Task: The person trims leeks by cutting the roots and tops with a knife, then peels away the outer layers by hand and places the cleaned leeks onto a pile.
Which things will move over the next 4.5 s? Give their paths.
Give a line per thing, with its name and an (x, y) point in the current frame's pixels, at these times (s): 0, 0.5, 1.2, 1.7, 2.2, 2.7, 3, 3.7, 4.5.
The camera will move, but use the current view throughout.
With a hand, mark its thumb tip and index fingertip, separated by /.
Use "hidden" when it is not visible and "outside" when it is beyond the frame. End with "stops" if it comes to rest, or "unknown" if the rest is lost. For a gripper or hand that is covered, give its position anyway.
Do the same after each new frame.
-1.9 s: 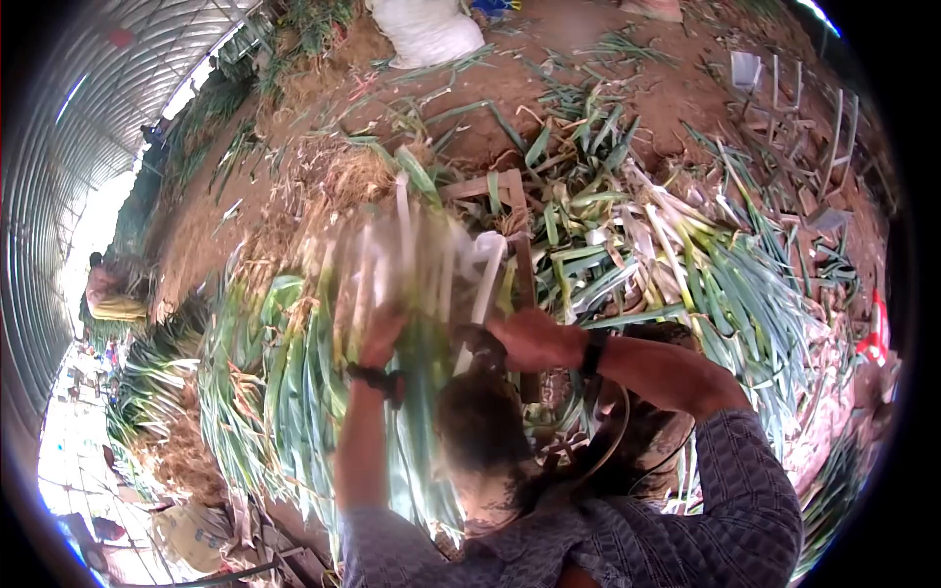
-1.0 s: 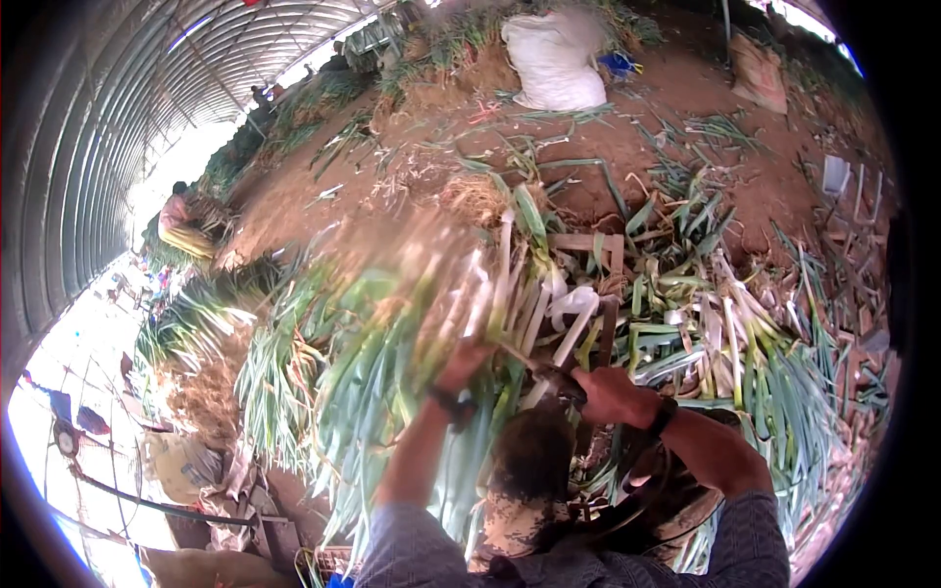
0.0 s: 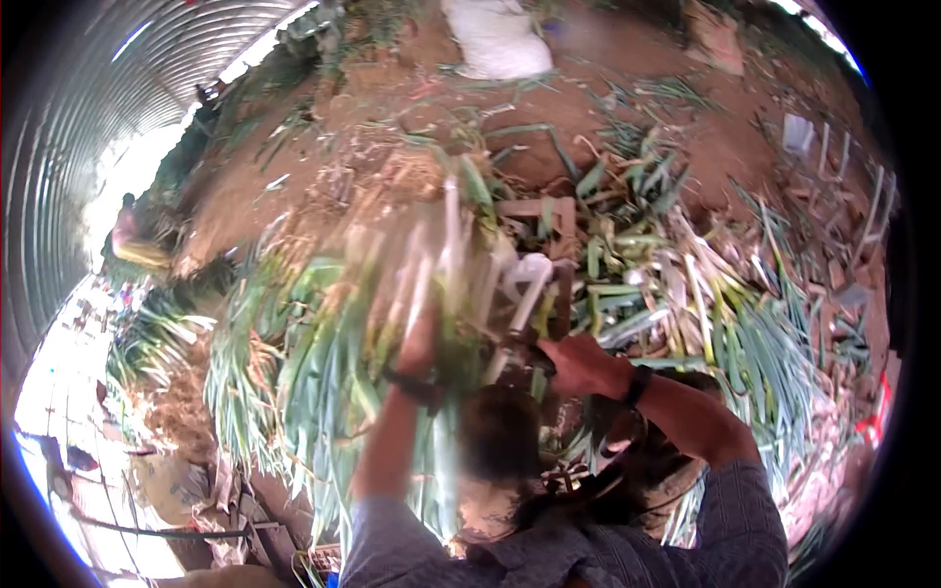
dark-handled metal trimming tool with hose: (522, 350) (530, 316) (528, 311) (542, 303) (547, 293) (499, 338) (490, 358) (499, 362) (508, 337)
leek with long white stalk: (453, 294) (445, 303) (457, 336) (470, 362) (484, 380) (468, 383) stops
leek with long white stalk and loose skin: hidden hidden hidden hidden hidden hidden (404, 353) (421, 356) (389, 296)
left hand: (433, 294)/(461, 302) (446, 316)/(448, 304) (441, 353)/(454, 353) (470, 384)/(462, 387) (476, 402)/(474, 391) (395, 384)/(393, 379) (401, 385)/(395, 379) (415, 396)/(406, 373) (391, 333)/(380, 324)
right hand: (555, 372)/(551, 350) (553, 348)/(558, 328) (552, 341)/(557, 326) (556, 335)/(571, 326) (557, 328)/(569, 318) (525, 366)/(525, 351) (523, 377)/(522, 365) (529, 379)/(520, 370) (530, 370)/(526, 349)

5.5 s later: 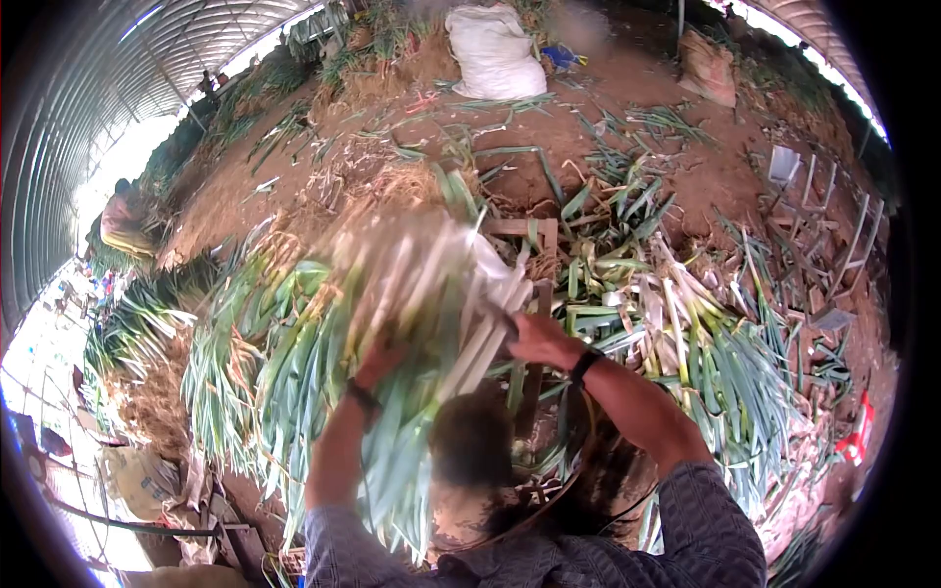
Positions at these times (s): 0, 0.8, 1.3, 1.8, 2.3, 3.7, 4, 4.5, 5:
dark-handled metal trimming tool with hose: (497, 318) (489, 287) (466, 343) (465, 343) (472, 328) (508, 303) (487, 320) (505, 292) (497, 319)
leek with long white stalk and loose skin: (407, 320) (417, 323) (384, 296) (382, 282) (398, 267) (416, 254) (389, 258) (291, 119) (393, 358)
left hand: (408, 345)/(391, 331) (420, 359)/(400, 347) (376, 325)/(385, 314) (376, 303)/(372, 291) (381, 290)/(386, 283) (403, 253)/(411, 264) (381, 261)/(383, 265) (289, 147)/(285, 142) (380, 389)/(381, 387)
right hand: (508, 344)/(514, 331) (496, 313)/(503, 300) (489, 366)/(489, 348) (490, 364)/(488, 344) (491, 352)/(493, 330) (506, 321)/(509, 296) (501, 331)/(499, 311) (505, 313)/(515, 292) (508, 346)/(512, 326)

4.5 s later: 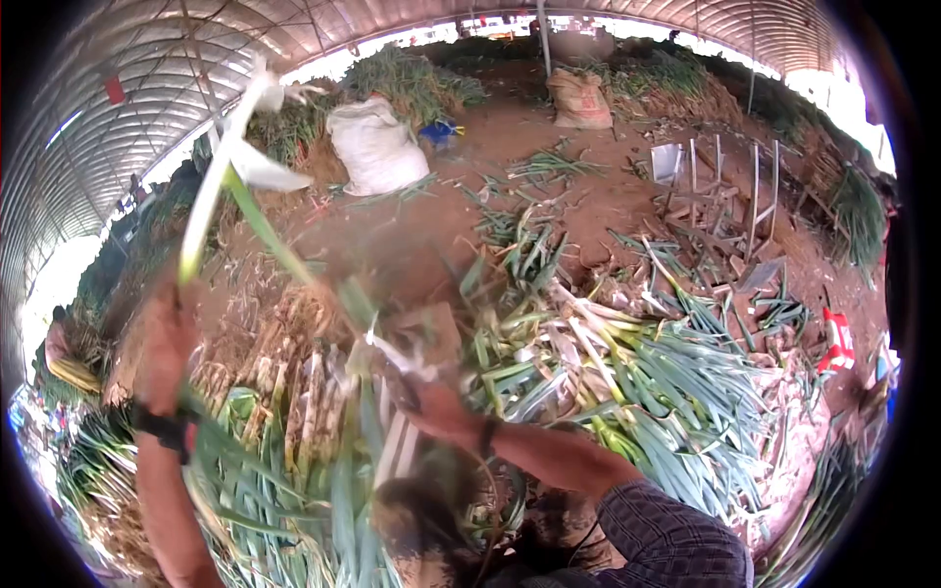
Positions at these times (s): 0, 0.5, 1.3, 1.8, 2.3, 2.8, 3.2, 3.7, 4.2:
dark-handled metal trimming tool with hose: (397, 385) (400, 409) (407, 416) (407, 418) (406, 424) (429, 384) (427, 415) (421, 406) (414, 409)
leek with long white stalk and loose skin: (187, 275) (329, 462) (358, 475) (338, 473) (357, 476) (366, 476) (366, 472) (367, 471) (383, 474)
left hand: (189, 301)/(187, 295) (325, 491)/(325, 489) (365, 487)/(354, 489) (343, 489)/(336, 491) (354, 489)/(351, 497) (362, 491)/(364, 496) (366, 480)/(354, 486) (369, 482)/(355, 488) (358, 444)/(365, 443)
right hand: (401, 404)/(407, 383) (416, 430)/(416, 411) (433, 435)/(435, 420) (428, 437)/(435, 425) (426, 441)/(431, 425) (435, 406)/(441, 396) (442, 434)/(450, 422) (428, 423)/(439, 414) (431, 433)/(438, 422)

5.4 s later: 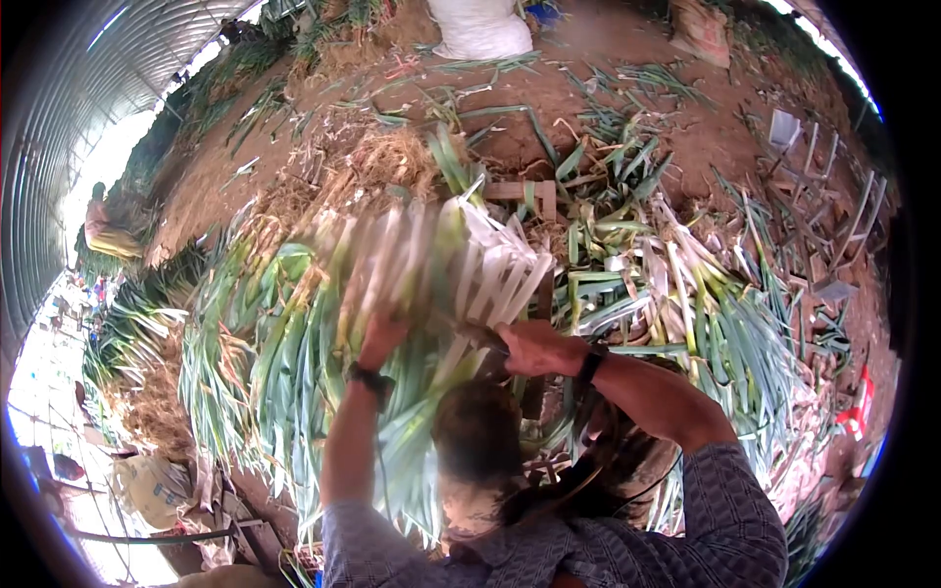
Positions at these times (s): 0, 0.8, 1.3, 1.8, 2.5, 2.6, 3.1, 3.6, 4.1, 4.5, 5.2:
dark-handled metal trimming tool with hose: (481, 337) (477, 355) (484, 302) (474, 267) (487, 334) (488, 318) (489, 304) (459, 336) (457, 338) (461, 327) (505, 287)
slender leek with green leaves: (400, 301) (398, 313) (421, 307) (424, 302) (413, 300) (415, 299) (406, 295) (370, 296) (366, 295) (378, 298) (423, 325)
left hand: (409, 318)/(405, 312) (395, 318)/(392, 314) (413, 333)/(411, 338) (413, 334)/(412, 334) (411, 313)/(409, 310) (415, 311)/(415, 312) (403, 320)/(406, 327) (374, 311)/(379, 309) (369, 305)/(374, 298) (376, 306)/(381, 307) (424, 344)/(426, 334)
right hand: (510, 360)/(509, 339) (506, 373)/(499, 354) (501, 329)/(504, 313) (488, 282)/(482, 277) (512, 357)/(517, 339) (509, 345)/(514, 328) (505, 337)/(508, 316) (489, 359)/(488, 337) (486, 358)/(484, 336) (484, 349)/(486, 329) (522, 318)/(529, 318)

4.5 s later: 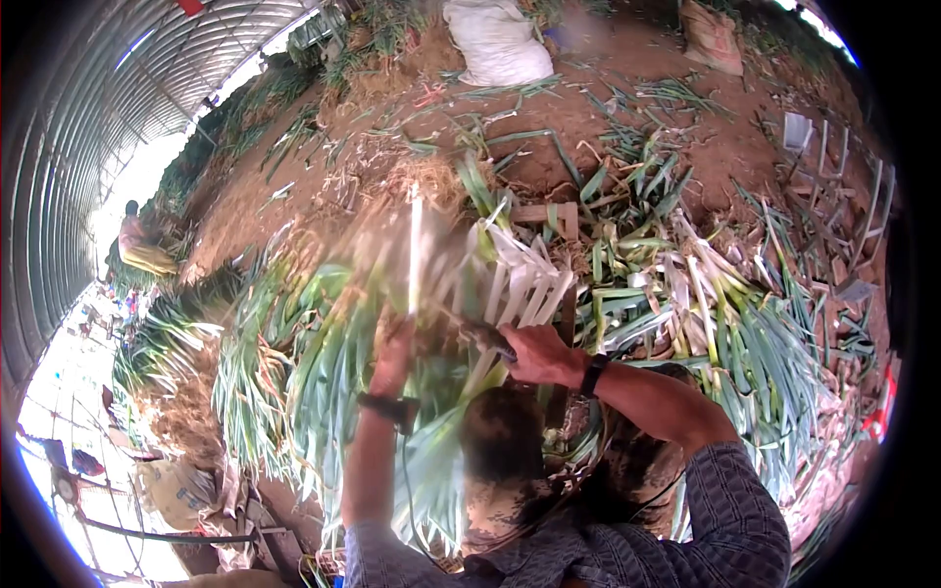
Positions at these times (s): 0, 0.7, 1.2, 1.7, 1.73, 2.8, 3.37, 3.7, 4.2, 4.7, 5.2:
dark-handled metal trimming tool with hose: (487, 337) (528, 301) (506, 354) (498, 338) (495, 343) (471, 373) (486, 349) (489, 352) (496, 351) (511, 319) (505, 334)
slender leek with green leaves: (412, 312) (452, 337) (454, 389) (452, 387) (452, 387) hidden hidden hidden hidden hidden hidden
leek with pale stalk and green leaves: hidden hidden hidden hidden hidden (411, 364) (420, 355) (428, 349) (429, 344) (432, 326) (406, 365)
left hand: (410, 319)/(414, 320) (454, 355)/(455, 346) (437, 409)/(434, 411) (424, 382)/(425, 373) (425, 380)/(425, 370) (438, 391)/(437, 380) (410, 382)/(411, 359) (413, 368)/(425, 357) (431, 362)/(433, 353) (441, 342)/(437, 350) (403, 377)/(413, 379)
right hand: (508, 357)/(510, 339) (544, 330)/(550, 329) (531, 368)/(540, 361) (526, 358)/(534, 348) (526, 364)/(534, 353) (502, 385)/(505, 373) (514, 363)/(513, 349) (515, 375)/(516, 362) (524, 366)/(521, 359) (535, 345)/(533, 338) (527, 357)/(526, 343)

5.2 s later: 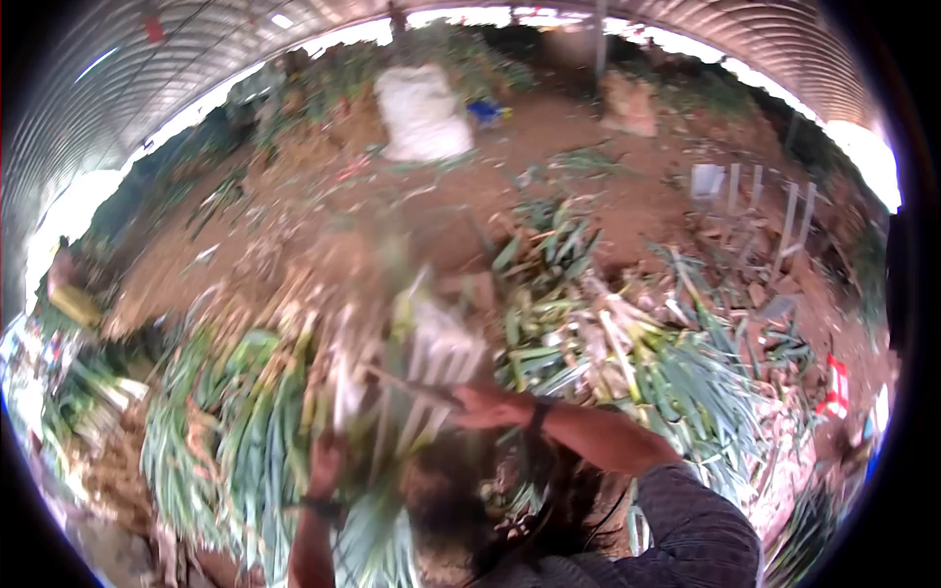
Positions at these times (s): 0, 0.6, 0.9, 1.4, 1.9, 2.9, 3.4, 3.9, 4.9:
dark-handled metal trimming tool with hose: (432, 394) (425, 402) (434, 369) (427, 375) (413, 388) (439, 360) (455, 378) (453, 373) (402, 408)
leek with pale stalk and green leaves: (338, 429) (331, 384) (338, 369) (328, 358) (334, 366) (360, 360) (381, 376) (389, 388) (372, 443)
left hand: (338, 439)/(347, 441) (323, 370)/(335, 377) (337, 358)/(341, 354) (331, 357)/(338, 364) (343, 365)/(340, 366) (362, 362)/(356, 361) (387, 375)/(383, 384) (390, 395)/(385, 385) (301, 426)/(296, 422)
right hand: (455, 412)/(452, 401) (446, 417)/(443, 402) (443, 392)/(442, 374) (440, 395)/(437, 373) (438, 401)/(431, 386) (444, 383)/(451, 366) (474, 399)/(479, 388) (465, 403)/(467, 389) (423, 428)/(419, 419)

